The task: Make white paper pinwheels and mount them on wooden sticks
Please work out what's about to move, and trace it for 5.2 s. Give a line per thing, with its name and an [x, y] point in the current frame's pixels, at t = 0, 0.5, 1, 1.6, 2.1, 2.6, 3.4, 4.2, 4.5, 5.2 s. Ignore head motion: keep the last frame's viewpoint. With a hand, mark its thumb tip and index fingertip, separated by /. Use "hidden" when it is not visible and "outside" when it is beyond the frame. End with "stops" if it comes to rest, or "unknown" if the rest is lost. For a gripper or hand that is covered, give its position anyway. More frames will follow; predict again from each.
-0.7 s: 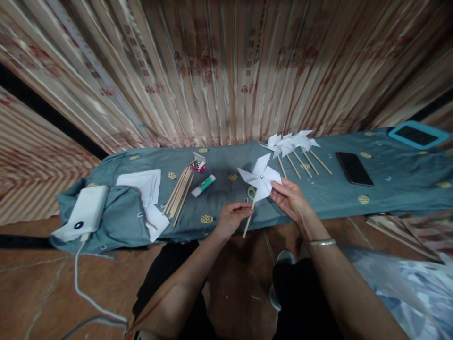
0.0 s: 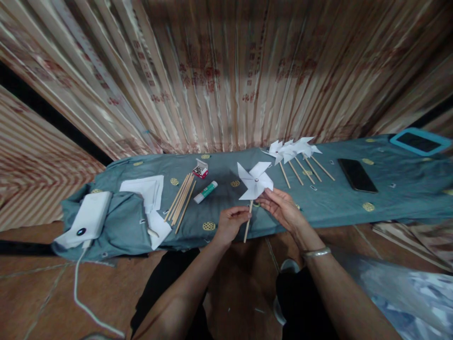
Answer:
right hand: [265, 191]/[260, 190] [269, 186]/[262, 192] [261, 192]/[256, 196] [280, 179]/[273, 184] [274, 183]/[279, 183] [269, 185]/[272, 186] [269, 186]/[268, 186] [266, 188]/[268, 185] [267, 187]/[268, 187] [267, 190]/[271, 190]

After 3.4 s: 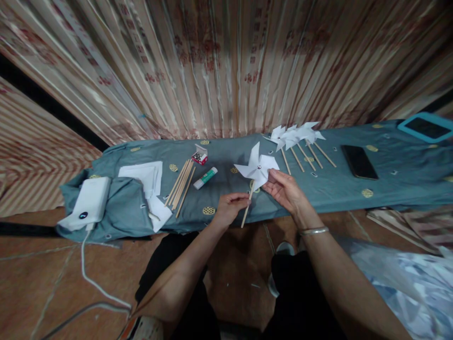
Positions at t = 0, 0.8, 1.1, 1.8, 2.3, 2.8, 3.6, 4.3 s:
white paper pinwheel on a wooden stick: [257, 171] [260, 171] [258, 170] [251, 167] [248, 166] [249, 166] [258, 171] [254, 168]
right hand: [269, 171]/[268, 171] [266, 173]/[268, 170] [267, 172]/[268, 172] [267, 175]/[270, 176] [260, 181]/[260, 181] [251, 184]/[253, 187] [272, 169]/[274, 168] [266, 176]/[269, 178]

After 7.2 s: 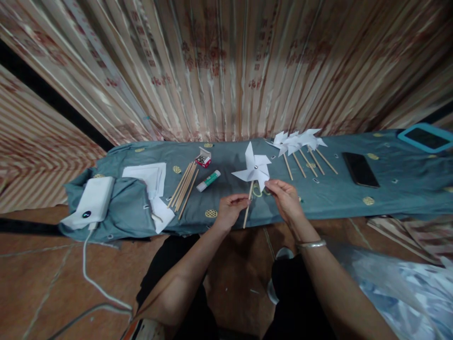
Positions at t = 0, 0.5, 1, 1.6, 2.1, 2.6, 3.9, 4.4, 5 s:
white paper pinwheel on a wooden stick: [255, 172] [255, 170] [251, 167] [257, 143] [268, 144] [277, 145] stops
left hand: [254, 201]/[250, 197] [254, 200]/[252, 197] [254, 197]/[251, 195] [256, 197]/[250, 188] [248, 191]/[248, 195] [242, 182]/[243, 188] unknown
right hand: [264, 183]/[266, 186] [255, 187]/[258, 193] [244, 189]/[249, 193] [254, 161]/[258, 168] unknown

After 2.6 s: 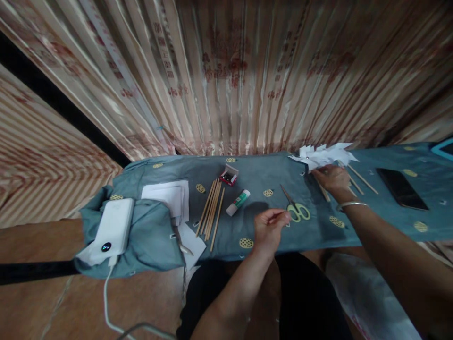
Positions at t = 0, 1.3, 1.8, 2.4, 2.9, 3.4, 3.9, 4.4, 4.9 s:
white paper square: hidden hidden [169, 200] [170, 202] [171, 204] [247, 191] [270, 218] [266, 218] [264, 217]
right hand: [311, 172]/[316, 175] [263, 202]/[259, 203] [264, 203]/[260, 203] [264, 203]/[260, 203] [264, 203]/[259, 204] [276, 203]/[270, 199] [293, 226]/[280, 219] [275, 213]/[273, 216] [275, 211]/[273, 214]

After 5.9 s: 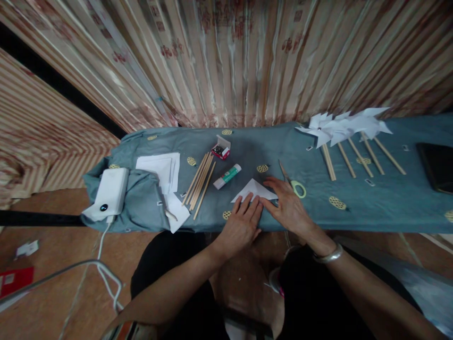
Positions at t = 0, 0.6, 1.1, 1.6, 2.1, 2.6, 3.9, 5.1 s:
white paper square: [253, 192] [256, 193] [255, 193] [262, 189] [259, 197] [263, 202] [253, 199] [253, 199]
left hand: [261, 230]/[263, 204] [233, 229]/[239, 207] [237, 230]/[240, 207] [249, 215]/[259, 193] [254, 206]/[258, 206] [254, 214]/[258, 211] [244, 210]/[247, 203] [246, 209]/[247, 204]
right hand: [262, 196]/[262, 184] [286, 194]/[284, 182] [268, 196]/[268, 194] [275, 200]/[272, 200] [281, 207]/[267, 202] [279, 211]/[270, 208] [261, 194]/[260, 193] [259, 210]/[249, 207]

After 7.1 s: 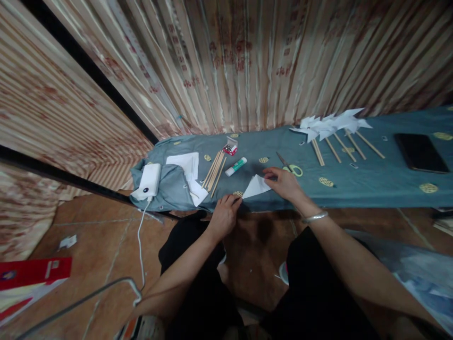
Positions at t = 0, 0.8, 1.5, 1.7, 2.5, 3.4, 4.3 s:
white paper square: [256, 187] [259, 179] [262, 156] [259, 151] [259, 143] [262, 144] hidden
green-handled scissors: [290, 167] [290, 167] [287, 166] [286, 166] [285, 176] stops
left hand: [235, 208]/[244, 199] [263, 184]/[260, 183] [259, 156]/[257, 159] [257, 151]/[254, 154] [257, 143]/[254, 144] [259, 146]/[256, 148] unknown
right hand: [267, 180]/[262, 172] [274, 174]/[271, 168] [287, 169]/[288, 169] [285, 166]/[287, 165] [284, 178]/[274, 176] stops

